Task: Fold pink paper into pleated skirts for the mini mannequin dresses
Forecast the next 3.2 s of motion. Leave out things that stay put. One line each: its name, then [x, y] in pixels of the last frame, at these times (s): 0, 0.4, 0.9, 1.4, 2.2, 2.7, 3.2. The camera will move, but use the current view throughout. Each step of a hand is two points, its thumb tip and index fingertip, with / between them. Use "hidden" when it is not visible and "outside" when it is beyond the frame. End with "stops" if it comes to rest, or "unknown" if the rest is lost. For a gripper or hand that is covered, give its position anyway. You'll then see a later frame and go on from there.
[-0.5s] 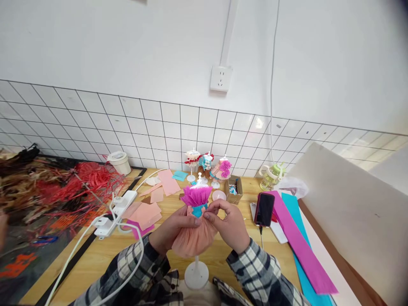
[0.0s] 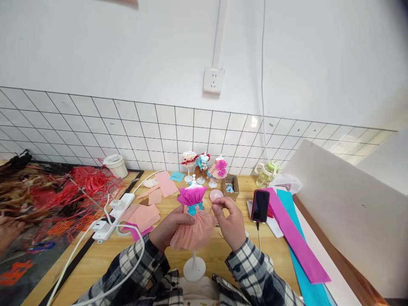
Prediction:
mini mannequin in magenta, teal and peach dress: [193, 216] [186, 217] [180, 218] [193, 219] [198, 213] [198, 211] [201, 207]
left hand: [185, 221]/[190, 211] [180, 221]/[185, 209] [169, 221]/[180, 199] [174, 219]/[180, 196] [177, 205]/[179, 192] [179, 207]/[178, 191] [182, 205]/[180, 202]
right hand: [201, 205]/[200, 206] [194, 211]/[195, 205] [197, 228]/[196, 221] [192, 230]/[184, 233] [189, 234]/[186, 237] [183, 238]/[178, 240] [186, 232]/[180, 228]

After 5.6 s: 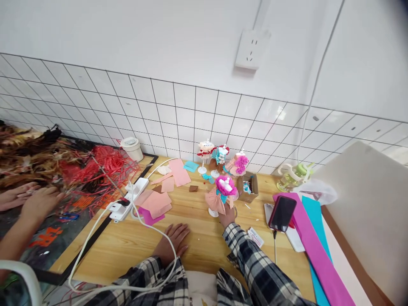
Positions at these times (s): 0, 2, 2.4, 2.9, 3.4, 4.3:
peach-pink paper sheet: [157, 203] [177, 217] [186, 240] [180, 241] [186, 240] [187, 234]
left hand: [174, 244]/[178, 229] [164, 225]/[169, 217] [173, 262]/[181, 240] [171, 271]/[182, 251] [175, 269]/[184, 249] [219, 250]/[222, 238]

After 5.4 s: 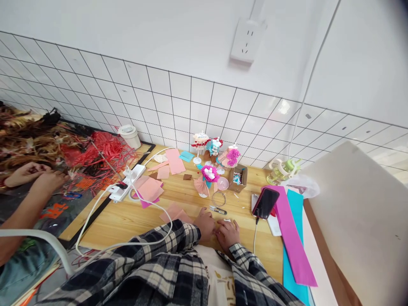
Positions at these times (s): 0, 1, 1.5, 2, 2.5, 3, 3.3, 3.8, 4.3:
peach-pink paper sheet: [175, 215] [175, 215] [173, 225] [184, 221] [160, 236] stops
thin white strip: hidden [188, 221] [167, 230] [156, 228] [180, 216] [176, 221] [188, 218] [179, 224] [178, 219]
small white label with red print: [228, 222] [232, 231] stops
left hand: [201, 229]/[201, 231] [177, 223]/[179, 216] [154, 231]/[159, 224] [144, 225]/[152, 220] [158, 208]/[168, 207] [156, 218]/[166, 212] [162, 226]/[167, 216] [164, 226]/[169, 226] [164, 225]/[169, 219]
right hand: [206, 230]/[204, 231] [222, 231]/[221, 211] [181, 237]/[173, 225] [179, 231]/[177, 218] [170, 221]/[168, 211] [169, 227]/[162, 222] [181, 214]/[180, 217] [168, 224]/[167, 224] [175, 221]/[174, 221]

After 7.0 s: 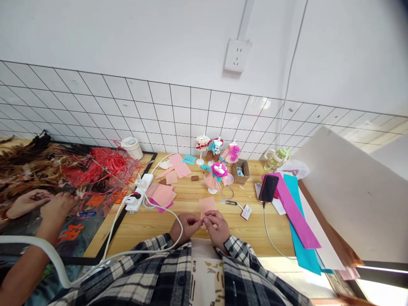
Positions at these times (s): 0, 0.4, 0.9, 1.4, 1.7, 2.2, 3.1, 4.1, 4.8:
thin white strip: [203, 219] [202, 220] [203, 221] [204, 222] [204, 222] [208, 219] [209, 209] [209, 209] [208, 212]
left hand: [191, 220]/[189, 227] [190, 219]/[188, 227] [192, 222]/[187, 229] [192, 222]/[188, 228] [192, 223]/[189, 228] [188, 221]/[185, 223] [192, 220]/[190, 202] [194, 217]/[191, 216] [194, 215]/[192, 215]
right hand: [194, 217]/[189, 219] [192, 219]/[188, 219] [192, 220]/[189, 221] [192, 219]/[191, 221] [192, 219]/[193, 222] [201, 214]/[200, 219] [203, 206]/[203, 208] [203, 205]/[204, 208] [201, 207]/[202, 211]

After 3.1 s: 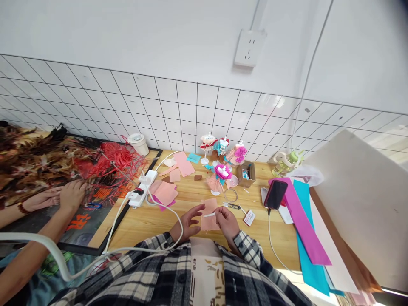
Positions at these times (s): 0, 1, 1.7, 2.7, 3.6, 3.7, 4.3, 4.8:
thin white strip: [210, 214] [209, 215] [208, 218] [210, 220] [213, 221] [214, 221] [239, 209] [248, 168]
left hand: [191, 224]/[191, 204] [193, 221]/[190, 220] [193, 220]/[191, 219] [194, 235]/[188, 229] [196, 235]/[191, 235] [195, 235]/[192, 236] [190, 225]/[189, 225] [189, 220]/[184, 221]
right hand: [203, 210]/[203, 213] [204, 209]/[204, 212] [201, 211]/[202, 215] [204, 211]/[204, 214] [205, 211]/[205, 213] [206, 211]/[206, 212] [232, 200]/[231, 203] [241, 166]/[241, 167]

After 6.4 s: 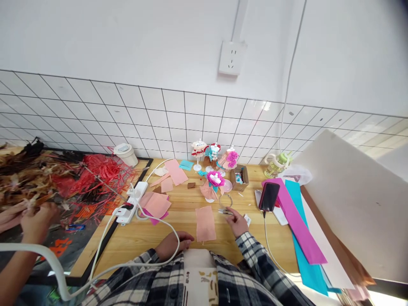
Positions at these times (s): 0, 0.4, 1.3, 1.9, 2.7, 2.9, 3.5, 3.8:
left hand: [180, 241]/[181, 241] [177, 239]/[178, 240] [178, 240]/[178, 240] [175, 247]/[176, 245] [174, 243]/[176, 243] [172, 243]/[174, 243] [181, 245]/[181, 244] [195, 244]/[193, 238]
right hand: [214, 216]/[214, 208] [224, 215]/[223, 209] [223, 221]/[222, 208] unknown

